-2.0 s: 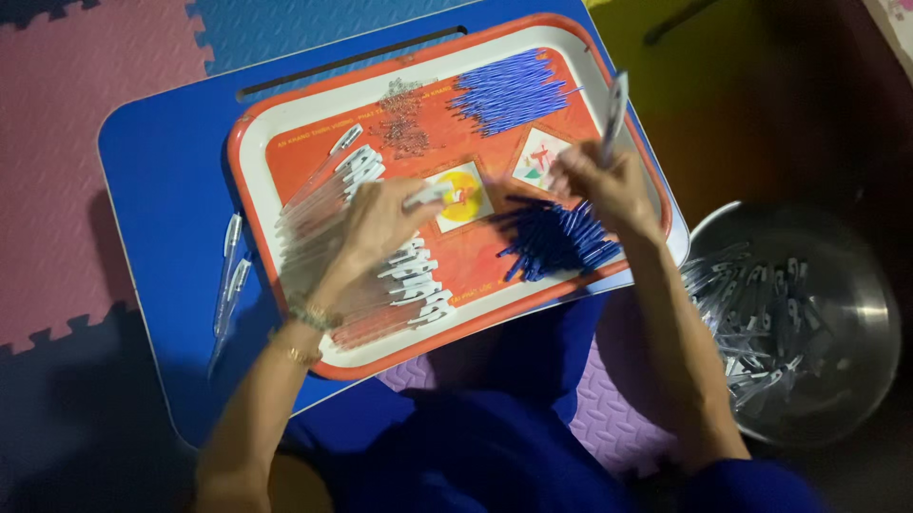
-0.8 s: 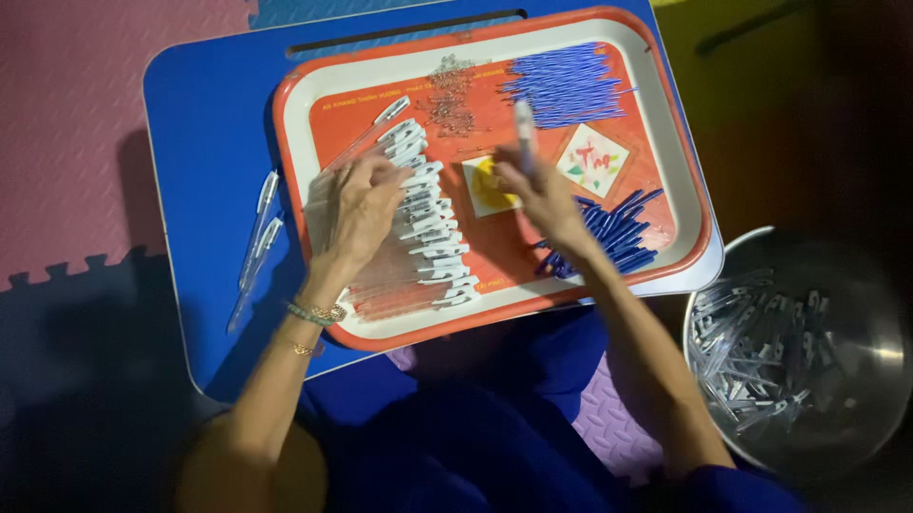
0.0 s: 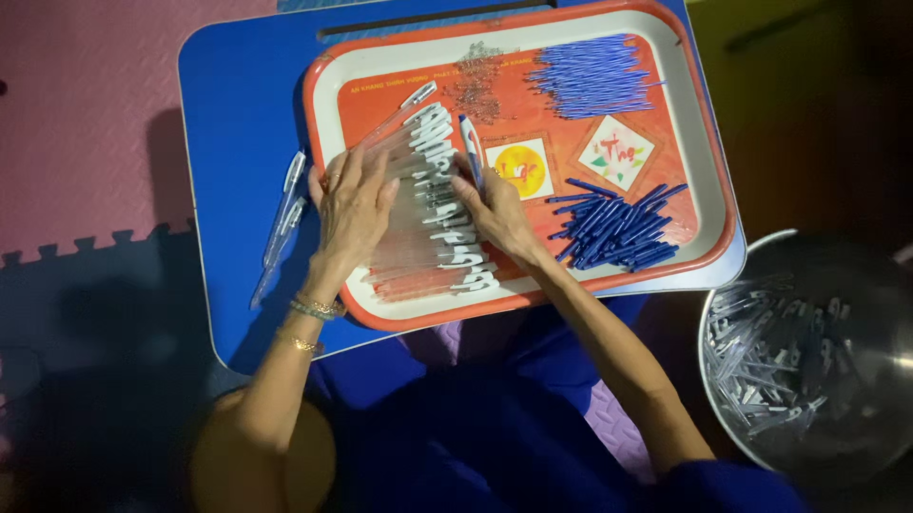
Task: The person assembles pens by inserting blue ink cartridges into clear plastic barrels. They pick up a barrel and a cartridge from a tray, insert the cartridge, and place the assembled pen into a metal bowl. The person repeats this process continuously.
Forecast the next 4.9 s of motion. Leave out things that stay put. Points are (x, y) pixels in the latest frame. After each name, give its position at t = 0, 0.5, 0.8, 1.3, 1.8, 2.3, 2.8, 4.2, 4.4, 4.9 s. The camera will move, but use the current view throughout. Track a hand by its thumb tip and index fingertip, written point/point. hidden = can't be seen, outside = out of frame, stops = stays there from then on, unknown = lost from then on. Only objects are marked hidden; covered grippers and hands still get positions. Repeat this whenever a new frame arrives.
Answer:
clear pen with white clip and blue button: (475, 162) (551, 166) hidden hidden hidden hidden (722, 431) (572, 208) stops
clear pen with white clip: (282, 207) (282, 207) (282, 207) (283, 199) (293, 214) (292, 205) (286, 209) (432, 214) (442, 216) (452, 226)
dark blue pen plunger: hidden hidden hidden hidden hidden hidden hidden (459, 145) (471, 148) (475, 157)
left hand: (394, 182)/(383, 152) (426, 126)/(413, 106) (419, 119)/(413, 105) (299, 215)/(288, 195) (308, 215)/(294, 200) (307, 207)/(290, 201) (286, 205)/(281, 198) (426, 214)/(445, 202) (440, 217)/(456, 210) (456, 233)/(468, 212)
right hand: (443, 175)/(453, 171) (513, 170)/(497, 147) (646, 437)/(583, 477) (611, 461)/(558, 491) (619, 349)/(586, 359) unknown

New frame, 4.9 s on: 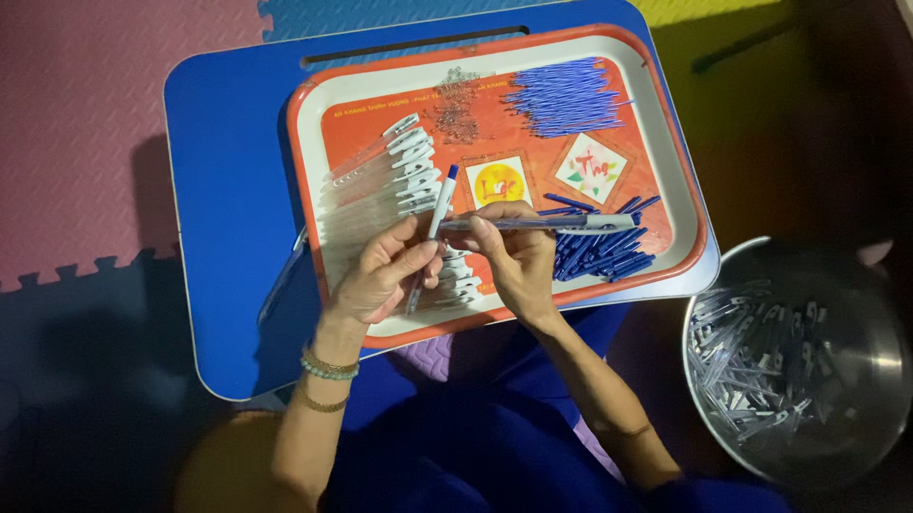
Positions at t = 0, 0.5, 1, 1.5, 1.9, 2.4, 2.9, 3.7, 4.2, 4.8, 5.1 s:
clear pen with white clip and blue button: (542, 222) (541, 227) (537, 243) (539, 245) (534, 256) (596, 218) (541, 184) (637, 193) (613, 203) (559, 205) (593, 191)
clear pen with white clip: (431, 238) (435, 240) (434, 237) (439, 237) (440, 239) (437, 245) (451, 262) (448, 264) (451, 242) (445, 217) (413, 220)
dark blue pen plunger: (452, 172) (453, 175) (453, 171) (456, 174) (452, 176) (460, 192) (492, 224) (598, 218) hidden hidden hidden
left hand: (436, 245)/(447, 225) (439, 245)/(442, 209) (436, 242)/(449, 212) (441, 244)/(450, 209) (441, 249)/(442, 212) (442, 243)/(450, 213) (463, 253)/(479, 225) (464, 256)/(481, 243) (470, 250)/(488, 220) (450, 216)/(461, 222) (425, 227)/(442, 210)
right hand: (472, 221)/(473, 217) (463, 221)/(466, 218) (459, 223)/(459, 220) (470, 225)/(476, 221) (458, 230)/(463, 226) (516, 205)/(493, 207) (492, 210)/(482, 214) (611, 209)/(611, 210) (576, 213)/(555, 211) (521, 212)/(509, 213) (549, 205)/(540, 209)

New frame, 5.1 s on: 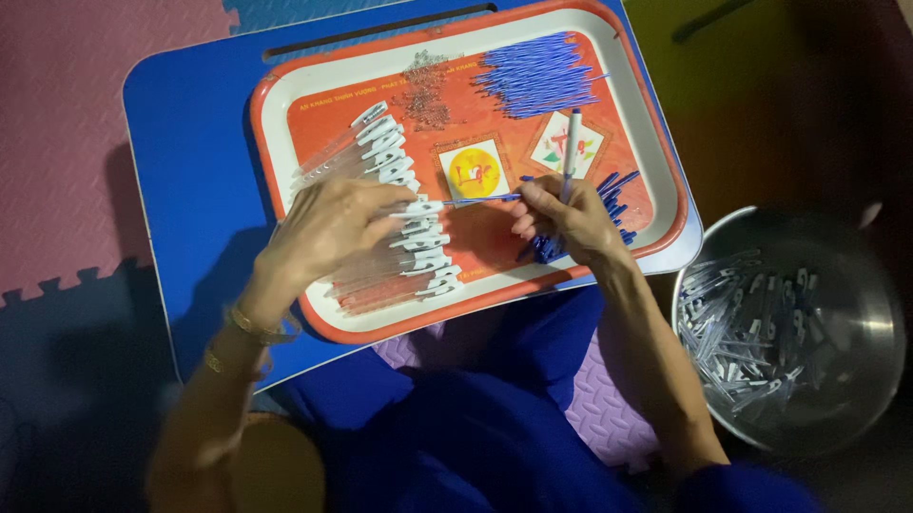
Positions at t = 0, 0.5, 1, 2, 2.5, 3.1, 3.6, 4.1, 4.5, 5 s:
clear pen with white clip and blue button: (568, 171) (569, 171) (626, 95) (573, 122) (577, 120) (584, 186) (502, 211) (501, 227) (507, 228) (482, 315)
clear pen with white clip: (382, 212) (397, 218) (413, 147) (343, 194) hidden hidden hidden hidden hidden hidden
clear pen with white clip: (257, 275) (257, 275) (257, 275) (257, 275) (258, 255) (306, 239) (375, 245) (386, 251) (398, 247) (397, 244)
thin blue ink cartridge: (482, 200) (480, 210) (559, 130) (552, 118) stops
dark blue pen plunger: hidden hidden hidden hidden hidden (302, 170) (398, 171) (410, 182) (421, 183) (419, 181)
left hand: (395, 219)/(412, 201) (436, 229)/(432, 208) (433, 154)/(433, 150) (370, 204)/(367, 173) (278, 249)/(271, 219) (305, 229)/(310, 197) (378, 241)/(398, 218) (387, 231)/(406, 231) (406, 236)/(421, 219) (404, 230)/(419, 216)
right hand: (525, 188)/(516, 193) (527, 195)/(520, 199) (593, 117)/(594, 131) (565, 131)/(572, 127) (568, 132)/(574, 128) (548, 160)/(508, 197) (431, 223)/(437, 216) (428, 232)/(435, 226) (433, 231)/(440, 224) (430, 268)/(429, 261)

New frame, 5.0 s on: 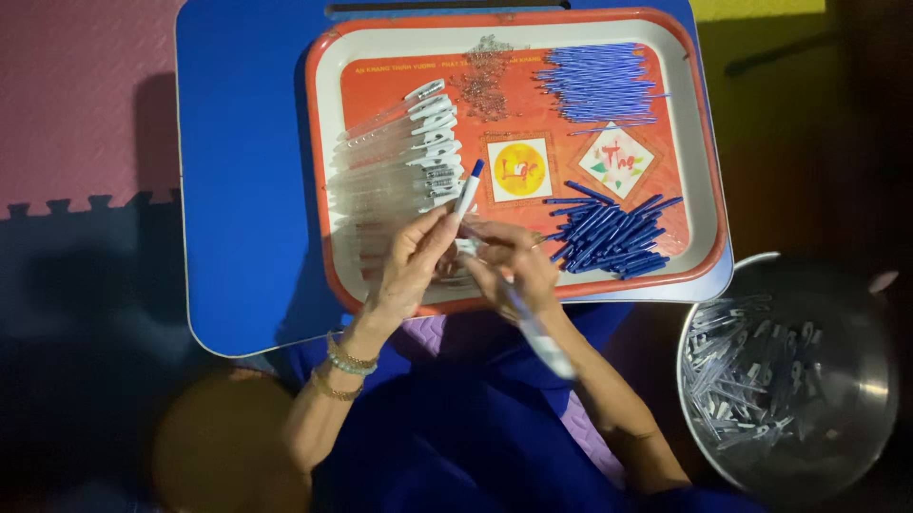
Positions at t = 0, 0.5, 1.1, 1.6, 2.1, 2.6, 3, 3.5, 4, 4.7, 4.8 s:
clear pen with white clip and blue button: (522, 313) (561, 216) (691, 157) (664, 187) (717, 192) (648, 208) (555, 194) (638, 119) (699, 85) (530, 143) (528, 144)
clear pen with white clip: (451, 228) (463, 246) (464, 261) (493, 281) (485, 286) (456, 261) (466, 254) (437, 246) (432, 236) (424, 162) (426, 161)
dark blue pen plunger: (478, 168) (501, 204) (588, 177) (579, 213) (620, 224) hidden hidden hidden hidden hidden hidden
thin blue ink cartridge: hidden hidden (532, 215) (545, 241) (541, 242) (497, 207) (508, 216) (536, 193) (615, 125) (623, 130) (623, 130)
left hand: (454, 215)/(469, 204) (471, 232)/(488, 242) (476, 255)/(493, 233) (513, 272)/(529, 247) (512, 275)/(530, 237) (472, 245)/(486, 211) (484, 244)/(500, 208) (456, 243)/(471, 223) (448, 235)/(461, 215) (468, 178)/(474, 179) (474, 171)/(470, 180)
right hand: (478, 257)/(476, 251) (512, 200)/(491, 193) (632, 151)/(618, 154) (608, 189)/(597, 182) (657, 187)/(645, 186) (640, 208)/(649, 202) (519, 213)/(511, 194) (595, 138)/(584, 162) (661, 91)/(653, 107) (505, 151)/(484, 162) (501, 150)/(486, 166)

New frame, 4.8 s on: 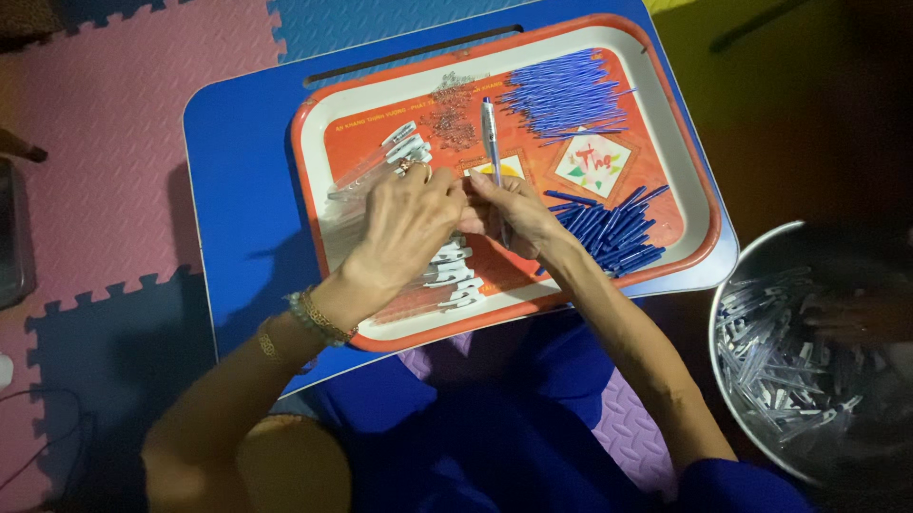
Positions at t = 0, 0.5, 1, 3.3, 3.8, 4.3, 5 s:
clear pen with white clip and blue button: (495, 164) (500, 142) (462, 146) hidden hidden hidden hidden
clear pen with white clip: (392, 200) (369, 223) hidden hidden hidden hidden hidden
bunch of clear pens: hidden hidden hidden hidden hidden (772, 324) (645, 167)
left hand: (446, 199)/(444, 208) (408, 219)/(413, 204) (409, 229)/(407, 212) unknown
right hand: (470, 175)/(460, 191) (482, 176)/(474, 170) (481, 157)/(472, 153) (719, 331)/(725, 347) (727, 358)/(742, 370) (773, 331)/(791, 349) (616, 213)/(623, 176)

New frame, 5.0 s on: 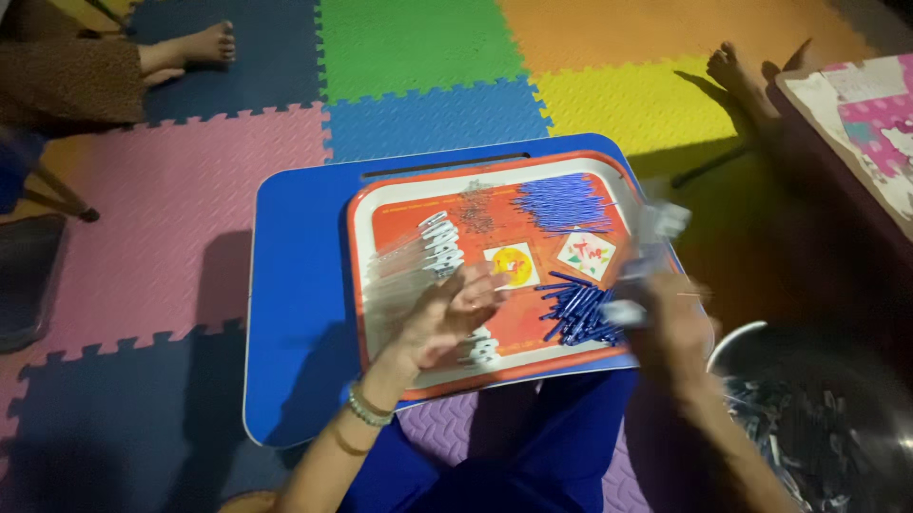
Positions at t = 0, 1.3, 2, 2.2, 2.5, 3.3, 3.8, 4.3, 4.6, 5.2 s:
clear pen with white clip and blue button: hidden hidden hidden hidden (354, 311) (451, 291) (526, 275) (511, 285) (515, 285) (526, 336)
bunch of clear pens: (645, 264) (320, 301) stops
clear pen with white clip: hidden hidden hidden hidden (291, 317) (400, 316) (410, 299) (417, 304) (421, 302) (422, 311)
left hand: (460, 270)/(490, 267) (321, 316)/(307, 305) (319, 316)/(309, 305) (320, 314)/(310, 306) (296, 319)/(291, 309) (402, 319)/(410, 302) (401, 288)/(431, 277) (411, 295)/(434, 284) (416, 297)/(434, 280) (418, 299)/(437, 302)
right hand: (623, 303)/(627, 272) (319, 337)/(335, 325) (347, 347)/(337, 310) (340, 331)/(335, 308) (351, 328)/(354, 301) (448, 279)/(438, 307) (458, 281)/(469, 271) (433, 292)/(445, 286) (439, 289)/(450, 288) (450, 303)/(454, 317)

